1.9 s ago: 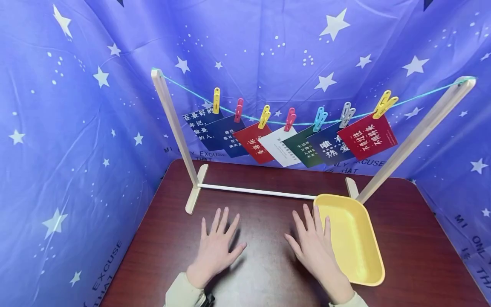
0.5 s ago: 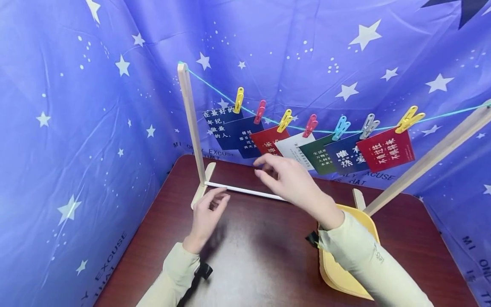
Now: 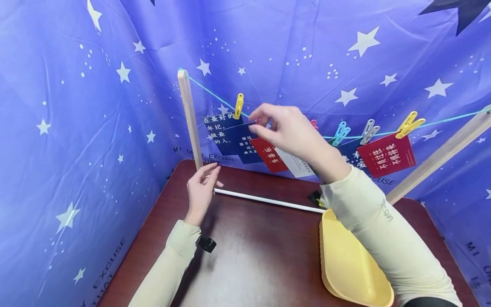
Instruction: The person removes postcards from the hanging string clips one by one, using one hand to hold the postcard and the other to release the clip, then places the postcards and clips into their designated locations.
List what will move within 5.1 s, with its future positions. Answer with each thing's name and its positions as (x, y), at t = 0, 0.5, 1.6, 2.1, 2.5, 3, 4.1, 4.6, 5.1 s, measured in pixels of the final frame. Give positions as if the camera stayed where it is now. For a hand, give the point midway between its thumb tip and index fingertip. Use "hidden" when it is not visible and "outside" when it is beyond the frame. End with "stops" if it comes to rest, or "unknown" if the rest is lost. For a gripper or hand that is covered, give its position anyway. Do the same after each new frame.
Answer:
blue postcard with large white text: (224, 133) (224, 133) (224, 137) (224, 135) (223, 136) (218, 138) (210, 145) (207, 149) (220, 155)
yellow clothespin: (239, 106) (239, 106) (239, 106) (240, 105) (240, 102) (241, 96) (257, 114) (268, 126) (280, 139)
left hand: (224, 167) (223, 152) (226, 151) (225, 150) (224, 150) (219, 154) (207, 160) (204, 164) (213, 171)
right hand: (256, 125) (249, 95) (246, 99) (248, 96) (249, 92) (252, 87) (268, 107) (278, 121) (291, 136)

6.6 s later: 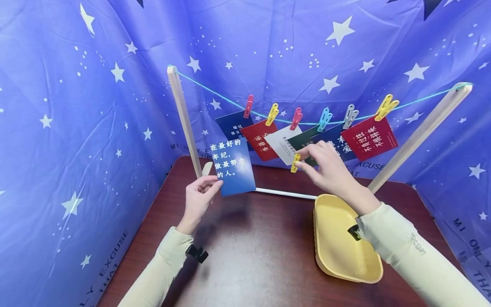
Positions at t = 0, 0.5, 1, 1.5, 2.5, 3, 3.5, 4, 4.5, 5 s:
blue postcard with large white text: (233, 167) (241, 175) (251, 184) (259, 194) (268, 215) (269, 227) (268, 234) (267, 240) stops
yellow clothespin: (295, 163) (304, 175) (312, 186) (314, 198) (323, 220) (328, 232) (327, 242) (326, 248) (325, 250) (325, 252)
left hand: (226, 181) (233, 189) (242, 197) (251, 206) (261, 224) (262, 235) (261, 241) (258, 246) stops
right hand: (303, 162) (312, 173) (319, 185) (321, 195) (329, 216) (333, 225) (332, 234) (331, 242) stops

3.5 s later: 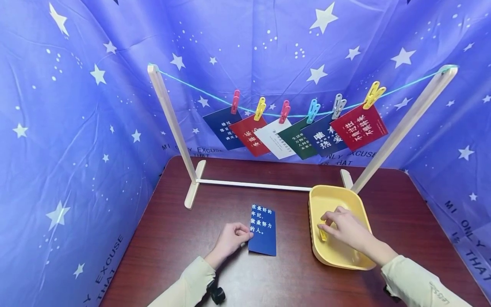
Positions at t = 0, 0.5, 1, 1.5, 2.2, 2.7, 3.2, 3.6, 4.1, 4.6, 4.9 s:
yellow clothespin: (322, 234) (321, 240) (321, 242) stops
left hand: (257, 237) (255, 242) (254, 244) (254, 244) (255, 243) (253, 242) (250, 235) (248, 231) (246, 225) (244, 219) (242, 217)
right hand: (327, 226) (327, 234) (327, 237) (327, 236) (327, 235) (327, 234) (327, 232) (329, 227) (326, 219) (317, 211) (311, 204)

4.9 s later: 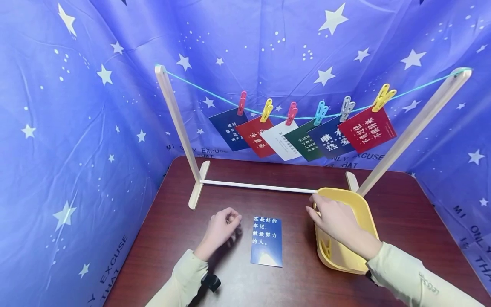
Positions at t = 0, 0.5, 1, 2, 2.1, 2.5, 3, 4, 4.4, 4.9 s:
left hand: (247, 219) (244, 211) (241, 197) (233, 169) (232, 166) (232, 154) (232, 144) (233, 141) (234, 143) (233, 146)
right hand: (317, 207) (305, 195) (296, 176) (269, 157) (267, 156) (259, 140) (257, 116) (248, 94) (247, 97) (248, 99)

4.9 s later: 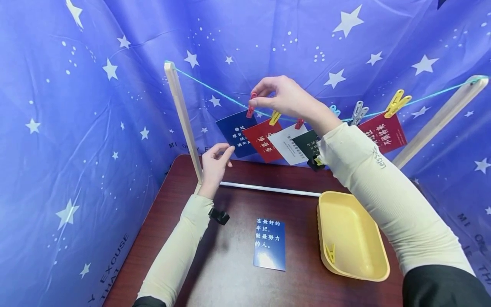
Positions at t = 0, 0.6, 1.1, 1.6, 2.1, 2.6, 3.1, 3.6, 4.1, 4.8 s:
blue postcard with small centered text: (238, 135) (237, 135) (238, 135) (236, 134) (231, 134) (229, 137) (225, 140) (227, 146) (230, 152) (238, 160)
red clothespin: (252, 106) (252, 107) (254, 105) (256, 102) (260, 102) (266, 100) (271, 105) (281, 118) (287, 130) (295, 145)
left hand: (239, 147) (237, 147) (239, 147) (236, 147) (230, 149) (226, 153) (223, 157) (224, 162) (226, 167) (233, 175)
right hand: (258, 99) (260, 95) (262, 95) (265, 93) (270, 91) (277, 90) (285, 95) (292, 109) (299, 124) (305, 143)

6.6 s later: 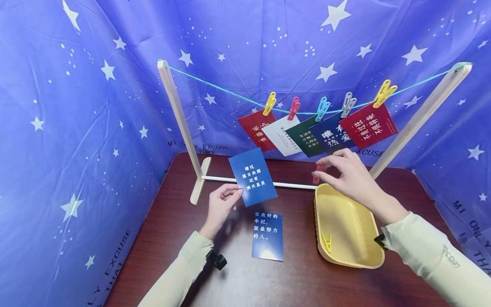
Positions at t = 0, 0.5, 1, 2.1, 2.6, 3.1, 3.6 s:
blue postcard with small centered text: (253, 177) (259, 189) (266, 201) (271, 222) (270, 230) stops
red clothespin: (318, 174) (322, 185) (329, 198) (335, 222) (337, 225) (336, 229) (337, 234)
left hand: (247, 191) (252, 201) (258, 210) (264, 228) (263, 234) stops
right hand: (322, 172) (327, 182) (334, 195) (341, 217) (341, 221) (341, 223) (341, 228)

